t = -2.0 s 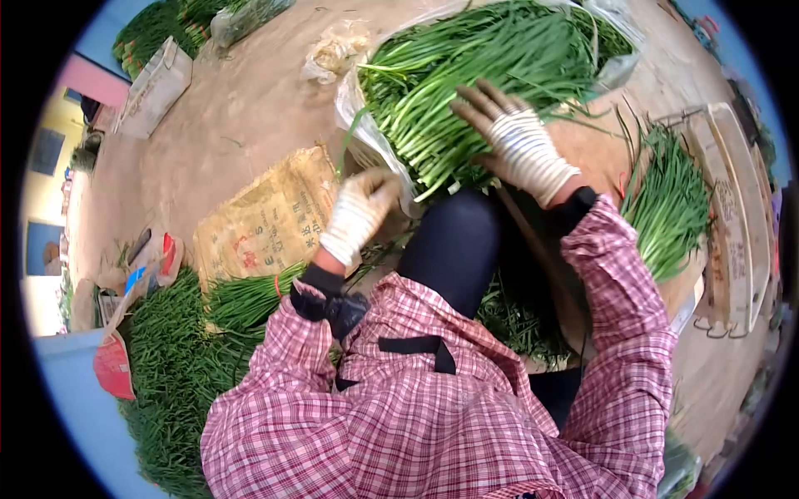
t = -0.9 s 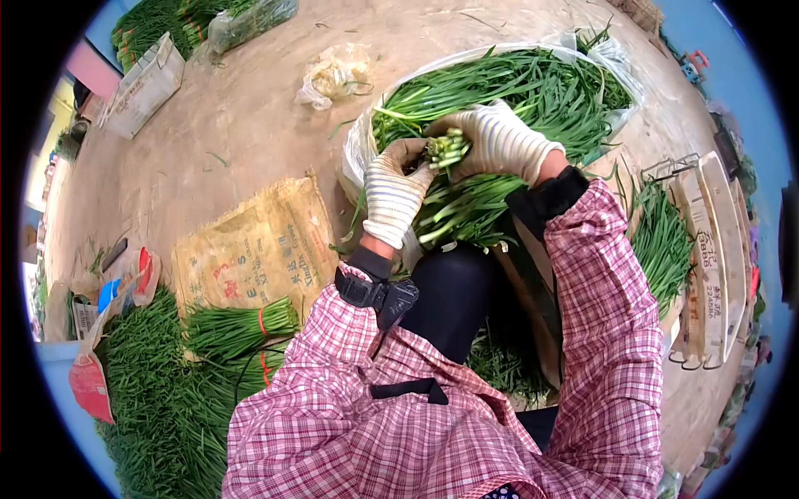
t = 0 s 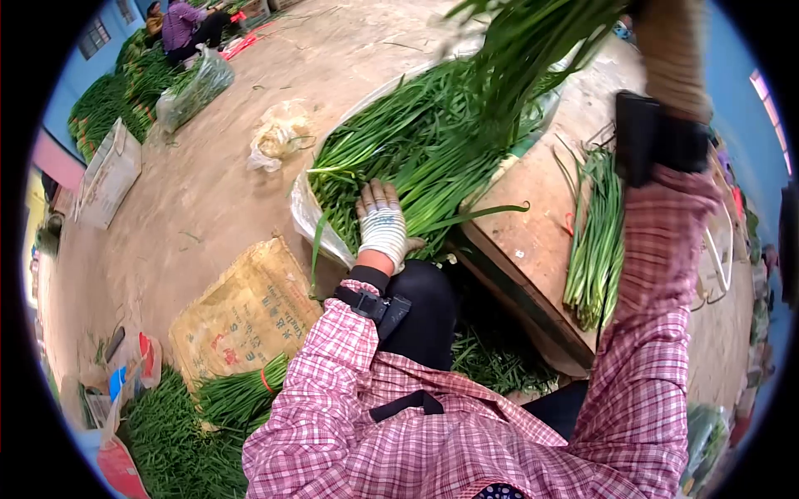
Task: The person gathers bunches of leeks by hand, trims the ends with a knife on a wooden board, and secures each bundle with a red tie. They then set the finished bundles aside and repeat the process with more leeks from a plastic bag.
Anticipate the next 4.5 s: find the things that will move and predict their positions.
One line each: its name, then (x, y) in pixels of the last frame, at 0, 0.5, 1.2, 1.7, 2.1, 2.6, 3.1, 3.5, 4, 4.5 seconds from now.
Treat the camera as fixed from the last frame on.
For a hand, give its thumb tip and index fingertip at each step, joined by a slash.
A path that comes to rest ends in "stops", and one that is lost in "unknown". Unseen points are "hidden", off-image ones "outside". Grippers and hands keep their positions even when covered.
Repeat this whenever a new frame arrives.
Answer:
handful of green leeks: (537, 44) (696, 109) (449, 331) (446, 340) (453, 354) (471, 373) (469, 362) (455, 353) (454, 343) (449, 344)
left hand: (420, 241)/(384, 178) (657, 56)/outside (424, 382)/(430, 333) (408, 383)/(426, 316) (407, 384)/(442, 327) (420, 364)/(476, 355) (415, 350)/(466, 336) (411, 343)/(468, 328) (421, 330)/(475, 320) (419, 333)/(473, 321)

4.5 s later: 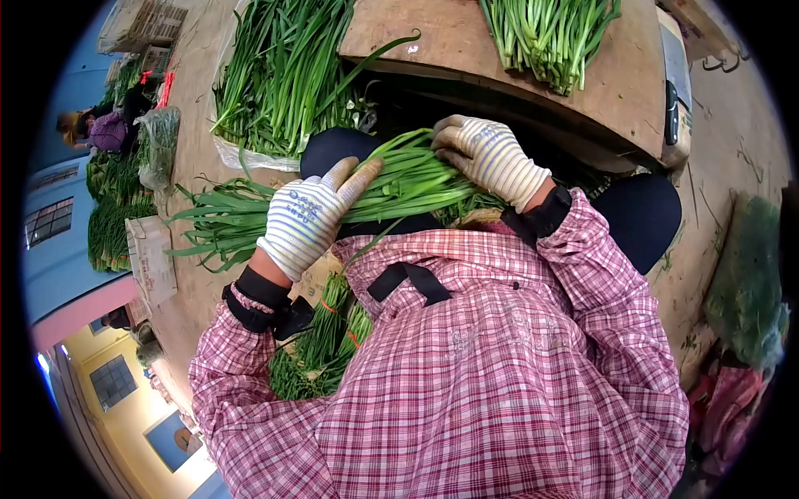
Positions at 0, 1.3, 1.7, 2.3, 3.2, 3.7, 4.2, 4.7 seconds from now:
handful of green leeks: (362, 193) (367, 200) (361, 196) (355, 202) (370, 194) (374, 185) (369, 188) (371, 180)
left hand: (329, 198)/(372, 154) (335, 220)/(358, 167) (337, 257)/(348, 219) (342, 255)/(355, 221) (367, 248)/(379, 209) (358, 245)/(373, 208) (362, 235)/(372, 206) (369, 234)/(370, 193)
right hand: (443, 151)/(437, 138) (482, 134)/(474, 126) (500, 133)/(495, 133) (478, 129)/(483, 125) (486, 112)/(475, 115) (473, 132)/(478, 132) (457, 152)/(462, 143) (525, 126)/(517, 117)

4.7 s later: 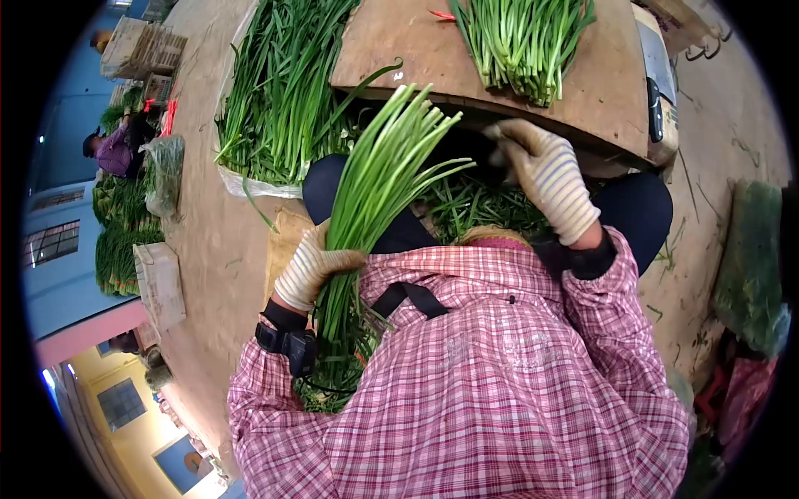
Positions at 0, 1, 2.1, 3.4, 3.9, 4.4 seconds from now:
handful of green leeks: (365, 203) (375, 212) (361, 204) (362, 177) outside hidden
left hand: (364, 254)/(364, 216) (368, 262)/(364, 217) (357, 261)/(359, 221) (381, 249)/(405, 204) (296, 71)/(305, 4) unknown
right hand: (506, 141)/(498, 133) (445, 146)/(450, 142) (456, 111)/(456, 92) outside unknown

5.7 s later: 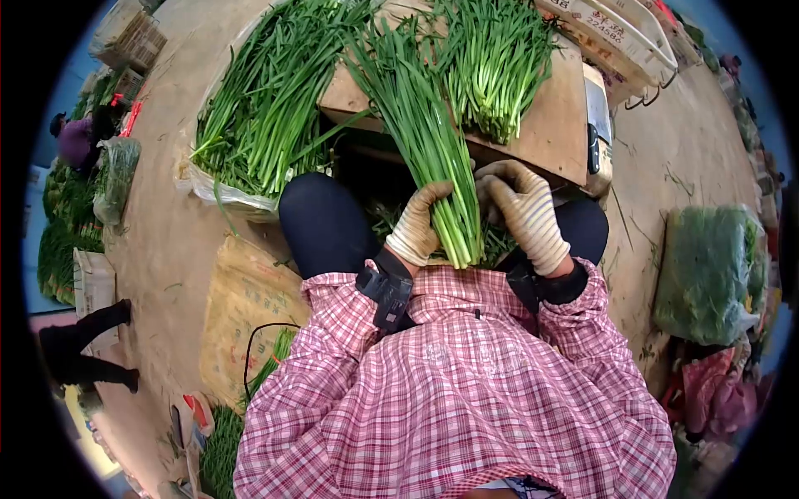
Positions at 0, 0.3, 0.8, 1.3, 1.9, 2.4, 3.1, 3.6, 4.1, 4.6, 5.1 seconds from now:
handful of green leeks: (424, 137) (428, 140) (420, 133) (424, 136) (427, 132) (416, 125) (419, 127) (406, 108) (329, 73) (379, 100) (388, 111)
left hand: (449, 181)/(471, 163) (446, 183)/(466, 168) (446, 174)/(464, 162) (451, 176)/(468, 158) (439, 167)/(465, 154) (447, 171)/(456, 157) (445, 173)/(451, 164) (438, 160)/(448, 147) (373, 147)/(383, 119) (411, 176)/(420, 150) (411, 177)/(421, 157)
right hand: (489, 178)/(481, 176) (477, 174)/(478, 175) (541, 171)/(524, 172) (478, 197)/(491, 195) (518, 182)/(513, 181) (529, 209)/(517, 197) (465, 183)/(472, 176) (541, 234)/(533, 219) (464, 158)/(462, 147) (437, 62)/(432, 60) (430, 88)/(431, 89)

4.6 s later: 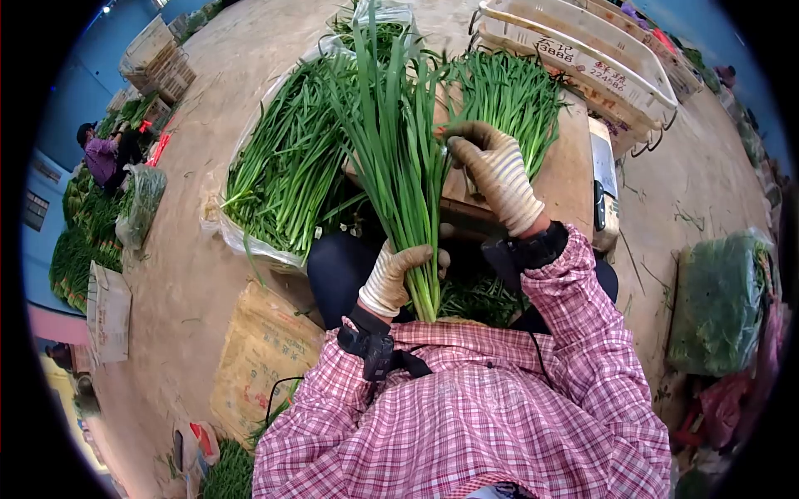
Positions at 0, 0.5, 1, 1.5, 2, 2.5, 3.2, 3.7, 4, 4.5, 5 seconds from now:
handful of green leeks: (399, 175) (407, 184) (309, 172) (459, 77) (509, 109) hidden hidden hidden hidden hidden hidden
large bundle of cleaned leeks: (512, 110) (512, 110) (512, 110) (512, 110) (512, 110) (510, 127) stops
red tie: (439, 131) (439, 131) (439, 131) (439, 131) (439, 131) (439, 131) (439, 131) (439, 131) (482, 141) (550, 162) (552, 154)
left hand: (427, 246)/(436, 220) (427, 246)/(436, 226) (343, 229)/(351, 196) (498, 111)/(501, 97) (515, 109)/(484, 97) (527, 139)/(531, 121) (410, 162)/(403, 154) (445, 117)/(447, 103) (542, 157)/(544, 147) (532, 125)/(539, 112) (457, 109)/(454, 108)
right hand: (449, 142)/(445, 138) (444, 163)/(445, 164) (478, 199)/(483, 187) (463, 170)/(474, 142) (504, 138)/(496, 146) (534, 177)/(534, 176) (553, 162)/(549, 159) (553, 155)/(552, 140) (544, 143)/(546, 133) (560, 155)/(560, 156) (560, 148)/(556, 149)

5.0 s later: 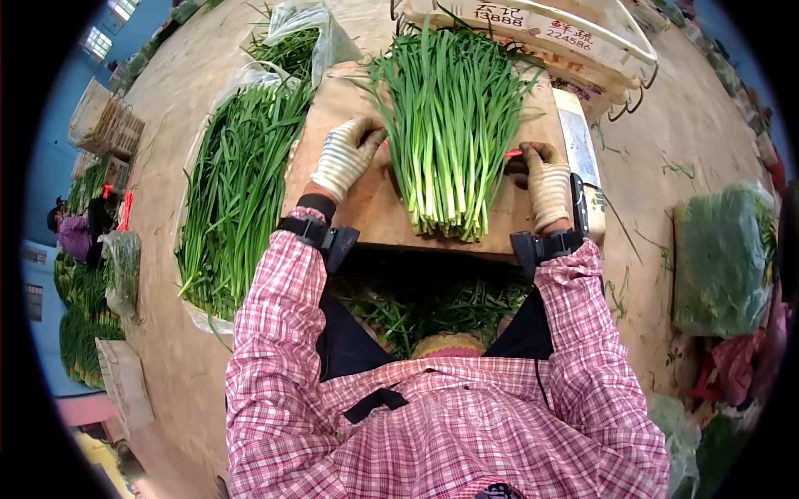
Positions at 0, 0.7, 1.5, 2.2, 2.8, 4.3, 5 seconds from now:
large bundle of cleaned leeks: (449, 131) (408, 152) (410, 147) (391, 154) (396, 133) (419, 137) (422, 135)
red tie: (513, 153) (469, 185) (494, 153) (466, 198) (469, 174) (465, 182) (464, 182)
left hand: (382, 128)/(380, 127) (470, 185)/(467, 188) (484, 178)/(489, 154) (469, 203)/(469, 190) (482, 129)/(475, 131) (494, 137)/(489, 133) (484, 154)/(492, 136)
right hand: (521, 145)/(517, 145) (465, 115)/(462, 118) (499, 128)/(496, 125) (493, 143)/(492, 140) (495, 138)/(493, 130) (498, 174)/(490, 164) (485, 151)/(491, 145)

